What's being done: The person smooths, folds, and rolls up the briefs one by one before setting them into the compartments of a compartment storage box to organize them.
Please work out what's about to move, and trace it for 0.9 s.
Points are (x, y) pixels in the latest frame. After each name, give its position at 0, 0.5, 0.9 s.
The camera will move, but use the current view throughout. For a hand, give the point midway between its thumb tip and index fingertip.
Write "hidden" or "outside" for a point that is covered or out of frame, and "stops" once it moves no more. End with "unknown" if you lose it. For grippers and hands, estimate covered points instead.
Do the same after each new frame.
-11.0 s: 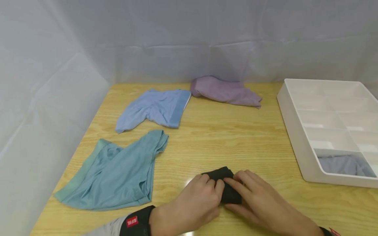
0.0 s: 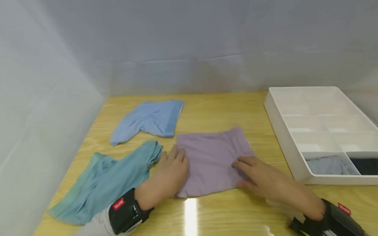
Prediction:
purple briefs: (211, 163) (219, 169) (220, 173)
left hand: (184, 167) (182, 189) (180, 188)
right hand: (229, 171) (254, 191) (255, 184)

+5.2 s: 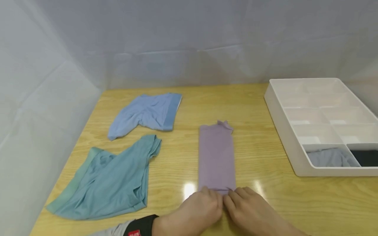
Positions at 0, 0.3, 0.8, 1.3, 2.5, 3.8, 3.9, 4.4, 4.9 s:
left hand: (206, 198) (205, 190) (205, 177) (204, 193) (205, 174) (209, 183) (209, 181) (204, 177) (203, 179)
right hand: (225, 199) (221, 192) (221, 180) (223, 187) (215, 177) (221, 173) (221, 173) (216, 173) (218, 178)

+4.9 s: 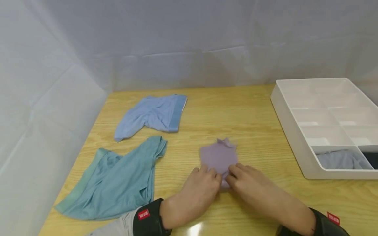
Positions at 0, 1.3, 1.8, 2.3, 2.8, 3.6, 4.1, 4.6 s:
left hand: (209, 180) (228, 177) (229, 176) (232, 176) (229, 179) (229, 180) (226, 176) (217, 178)
right hand: (225, 179) (229, 183) (228, 183) (228, 184) (230, 189) (231, 192) (230, 187) (231, 181)

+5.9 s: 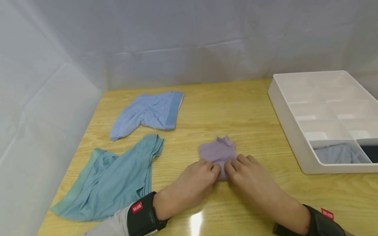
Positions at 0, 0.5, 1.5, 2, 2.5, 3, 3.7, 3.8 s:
purple briefs: (219, 158) (219, 181) (224, 179) (216, 166) (219, 162) (227, 168) (292, 141) (313, 137)
left hand: (208, 174) (205, 182) (206, 175) (206, 171) (218, 168) (209, 151) (243, 148) (251, 139)
right hand: (227, 171) (214, 180) (217, 166) (224, 147) (218, 148) (215, 151) (285, 135) (307, 130)

